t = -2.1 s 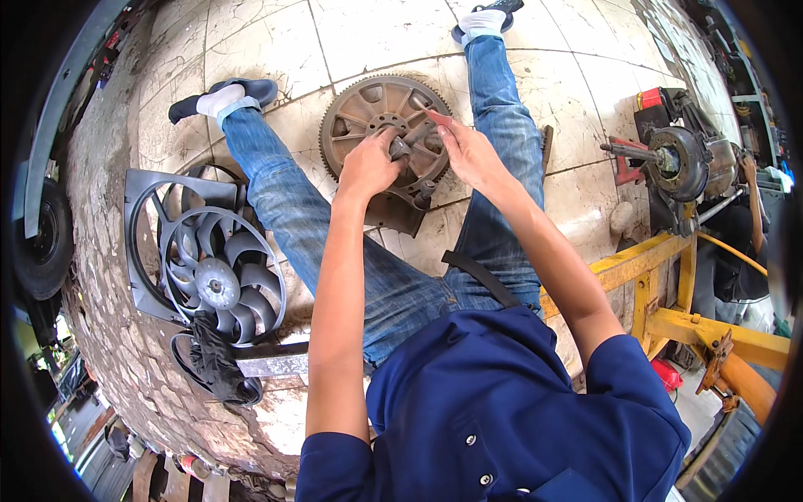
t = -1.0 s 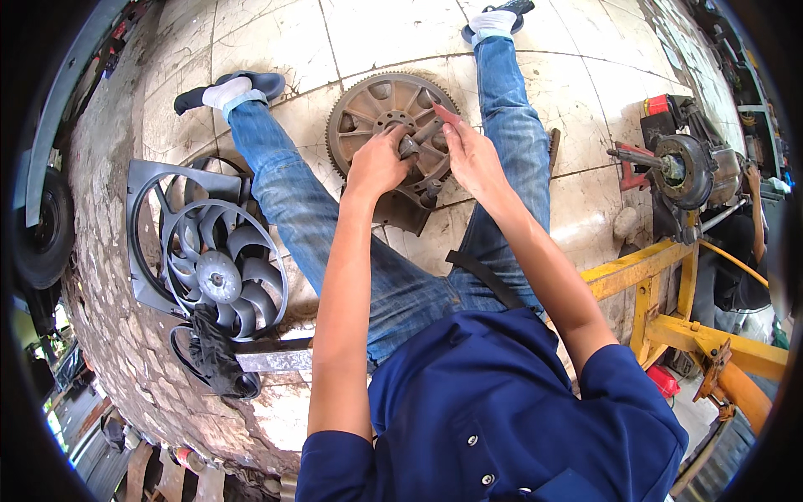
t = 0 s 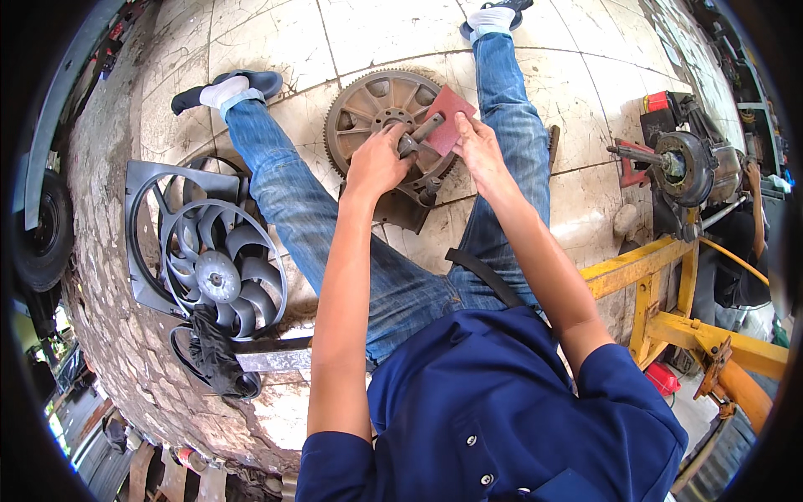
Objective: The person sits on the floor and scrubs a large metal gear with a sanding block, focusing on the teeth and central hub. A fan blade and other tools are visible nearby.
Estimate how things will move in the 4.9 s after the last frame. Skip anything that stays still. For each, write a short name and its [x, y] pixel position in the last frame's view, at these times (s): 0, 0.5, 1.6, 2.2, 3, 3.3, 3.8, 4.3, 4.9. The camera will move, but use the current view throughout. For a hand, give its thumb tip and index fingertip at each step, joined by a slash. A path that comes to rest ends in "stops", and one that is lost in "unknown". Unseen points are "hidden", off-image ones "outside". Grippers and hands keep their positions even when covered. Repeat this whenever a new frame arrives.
red sandpaper sheet with grey backing: [447, 119] [449, 105] [444, 119] [458, 112] [444, 120] [443, 125] [453, 120] [458, 102] [438, 121]
left hand: [416, 154]/[406, 127] [416, 155]/[406, 131] [416, 154]/[395, 107] [414, 153]/[392, 103] [416, 155]/[398, 112] [419, 157]/[401, 112] [423, 164]/[406, 118] [421, 159]/[401, 113] [419, 159]/[398, 125]
right hand: [457, 114]/[440, 123] [458, 92]/[447, 102] [462, 110]/[444, 115] [465, 104]/[448, 113] [461, 109]/[451, 120] [460, 114]/[449, 124] [463, 113]/[458, 124] [470, 118]/[464, 105] [438, 150]/[416, 123]

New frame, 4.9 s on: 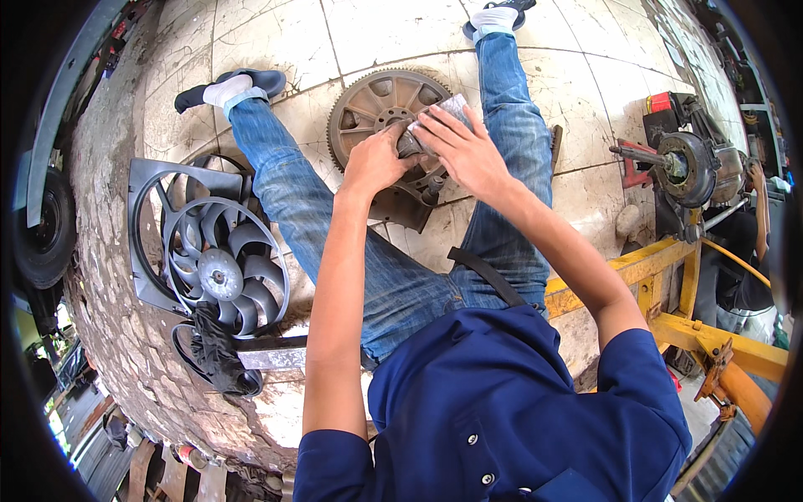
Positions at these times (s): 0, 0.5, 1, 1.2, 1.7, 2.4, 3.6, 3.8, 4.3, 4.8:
red sandpaper sheet with grey backing: [442, 120] [441, 114] [446, 116] [448, 111] [449, 109] [450, 110] [451, 121] [461, 111] stops

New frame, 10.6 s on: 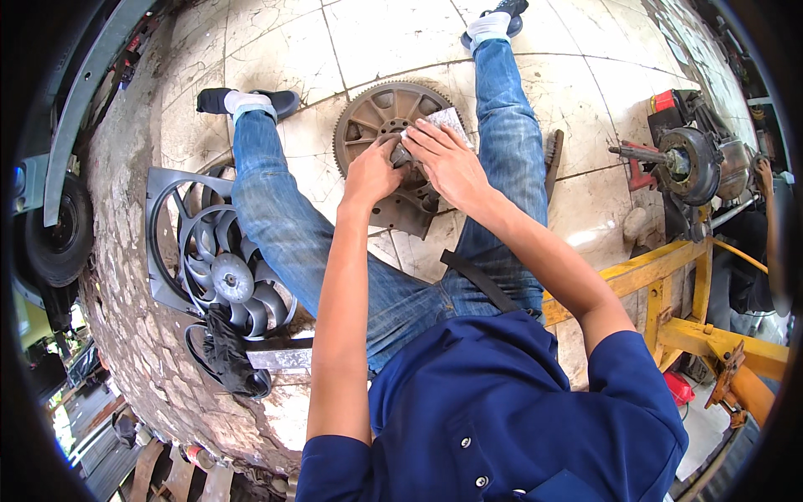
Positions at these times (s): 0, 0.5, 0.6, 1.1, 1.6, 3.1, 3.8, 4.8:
right hand: [428, 162]/[406, 138] [432, 159]/[412, 135] [431, 159]/[413, 135] [434, 152]/[414, 130] [441, 144]/[422, 121] [435, 152]/[416, 134] [434, 158]/[414, 140] [438, 150]/[420, 131]

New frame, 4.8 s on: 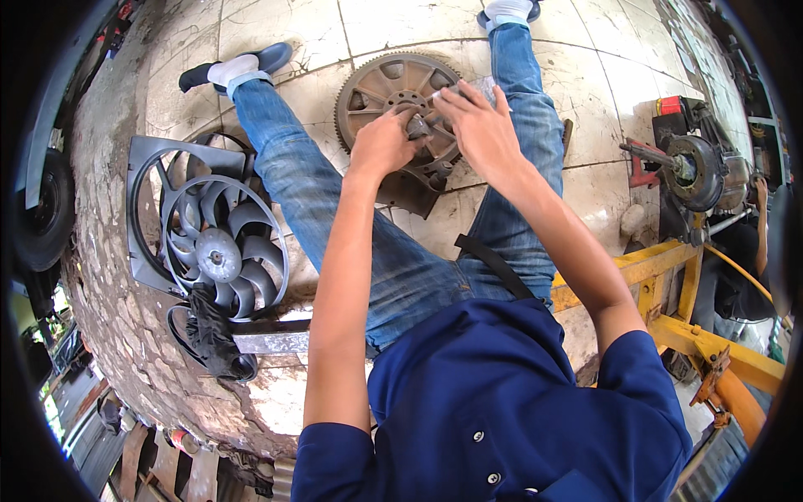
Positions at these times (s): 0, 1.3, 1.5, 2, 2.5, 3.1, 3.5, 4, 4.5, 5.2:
red sandpaper sheet with grey backing: [469, 97] [473, 90] [452, 96] [453, 101] [452, 97] [456, 94] [457, 94] [457, 90] [445, 94] [452, 93]

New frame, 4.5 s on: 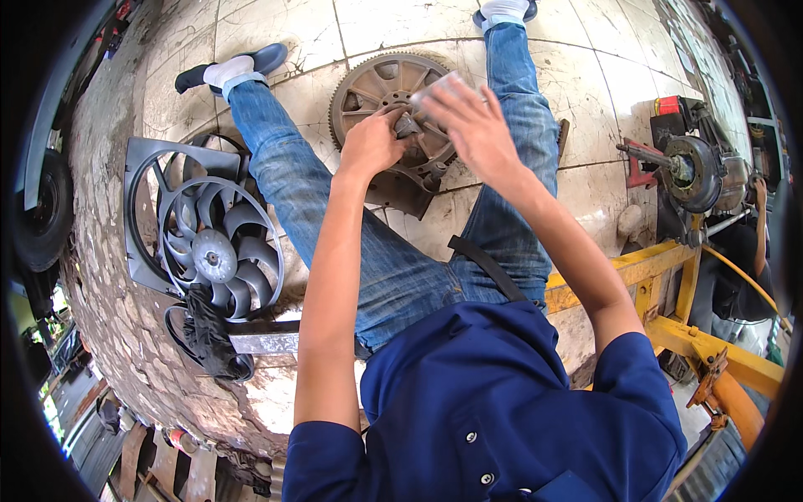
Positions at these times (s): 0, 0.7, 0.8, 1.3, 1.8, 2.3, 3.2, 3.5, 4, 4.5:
red sandpaper sheet with grey backing: [440, 94] [448, 93] [442, 97] [445, 99] [445, 98] [452, 96] [456, 90] [459, 88] [462, 89] [466, 84]
right hand: [451, 121]/[427, 97] [441, 128]/[420, 105] [440, 128]/[419, 106] [441, 126]/[421, 106] [438, 127]/[422, 110] [446, 127]/[425, 114] [440, 125]/[430, 115] [444, 120]/[430, 115] [445, 112]/[429, 100] [437, 113]/[409, 85]

